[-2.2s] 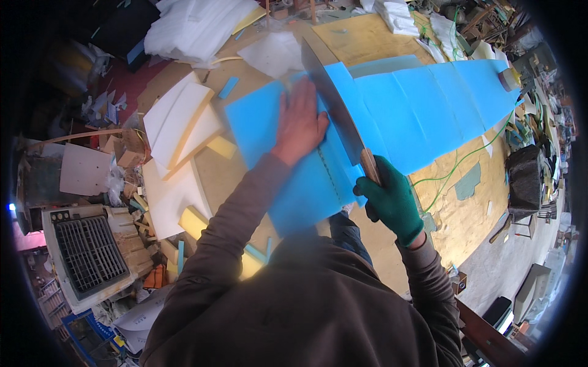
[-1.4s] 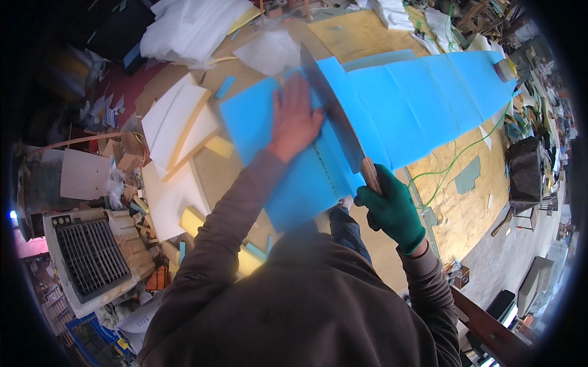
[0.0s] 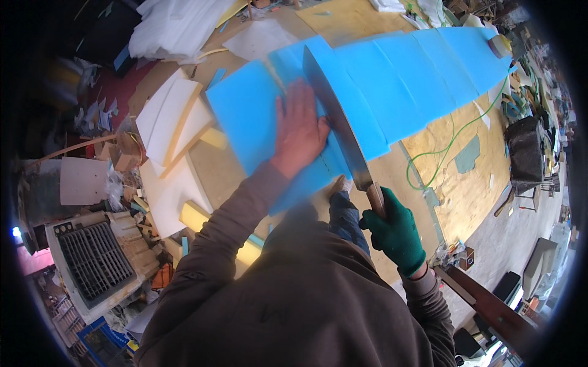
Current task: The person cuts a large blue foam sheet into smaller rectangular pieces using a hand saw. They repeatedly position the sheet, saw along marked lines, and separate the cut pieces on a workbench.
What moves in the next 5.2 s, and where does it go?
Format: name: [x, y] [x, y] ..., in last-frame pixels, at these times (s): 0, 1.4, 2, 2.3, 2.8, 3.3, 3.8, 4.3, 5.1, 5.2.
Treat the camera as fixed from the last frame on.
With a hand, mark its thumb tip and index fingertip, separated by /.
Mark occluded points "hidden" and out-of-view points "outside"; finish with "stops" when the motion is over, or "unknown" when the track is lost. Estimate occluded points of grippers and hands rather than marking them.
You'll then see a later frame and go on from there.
large cleaver-like knife with wooden handle: [342, 133] [357, 179] [377, 190] [351, 127] [342, 119] [336, 109] [318, 84] [346, 133] [409, 74] [408, 71]
left hand: [320, 120]/[306, 87] [320, 121]/[304, 87] [318, 116]/[302, 81] [308, 94]/[294, 66] [310, 96]/[294, 69] [312, 97]/[295, 70] [313, 99]/[296, 73] [312, 99]/[296, 72] [269, 59]/[266, 54] [269, 53]/[266, 51]
right hand: [368, 217]/[370, 190] [375, 260]/[382, 237] [393, 277]/[396, 256] [377, 221]/[379, 196] [375, 209]/[375, 184] [370, 197]/[370, 174] [352, 156]/[352, 136] [379, 223]/[379, 197] [412, 122]/[423, 107] [389, 128]/[399, 115]

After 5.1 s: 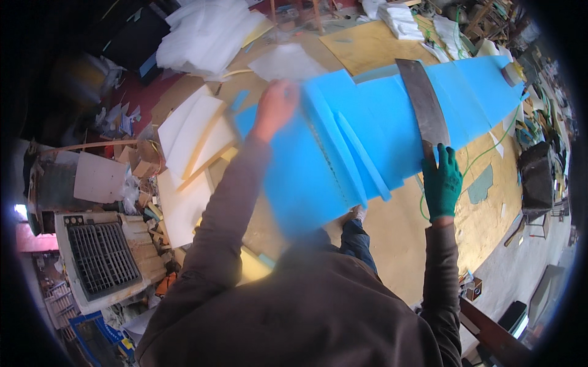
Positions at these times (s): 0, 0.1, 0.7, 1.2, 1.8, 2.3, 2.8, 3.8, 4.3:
left hand: [295, 90]/[293, 84] [295, 83]/[293, 80] [290, 85]/[287, 86] [295, 90]/[294, 91] [292, 88]/[289, 89] [293, 105]/[295, 100] [306, 106]/[297, 92] [315, 124]/[302, 110] [310, 136]/[303, 124]
right hand: [426, 157]/[437, 143] [404, 163]/[414, 151] [330, 171]/[337, 158] [336, 172]/[344, 160] [332, 174]/[338, 161] [333, 174]/[342, 154] [340, 108]/[336, 94] [315, 112]/[308, 94] [321, 121]/[315, 103]

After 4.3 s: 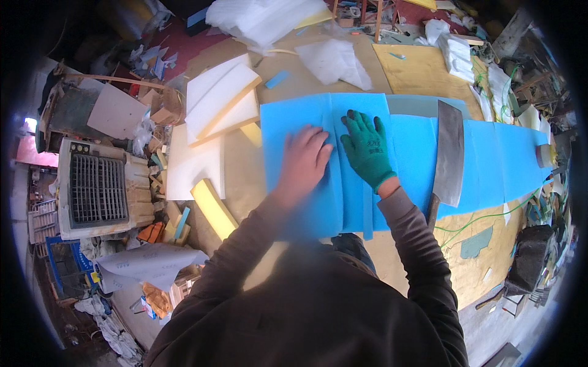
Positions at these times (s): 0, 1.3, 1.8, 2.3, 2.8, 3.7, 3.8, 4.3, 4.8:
thin blue foam strip: [367, 197] [367, 197] [367, 197] [367, 197] [367, 197] [367, 197] [367, 197] [374, 220] [363, 268]
left hand: [329, 150]/[326, 135] [336, 152]/[332, 133] [330, 159]/[334, 145] [325, 155]/[333, 149] [326, 152]/[331, 148] [327, 168]/[328, 161] [326, 169]/[327, 162] [329, 166]/[333, 162] [325, 165]/[332, 160]
right hand: [345, 137]/[346, 117] [347, 139]/[345, 119] [342, 157]/[344, 136] [347, 161]/[347, 136] [342, 177]/[350, 156] [344, 194]/[352, 176] [340, 196]/[349, 178] [365, 231]/[373, 222] [390, 268]/[396, 262]

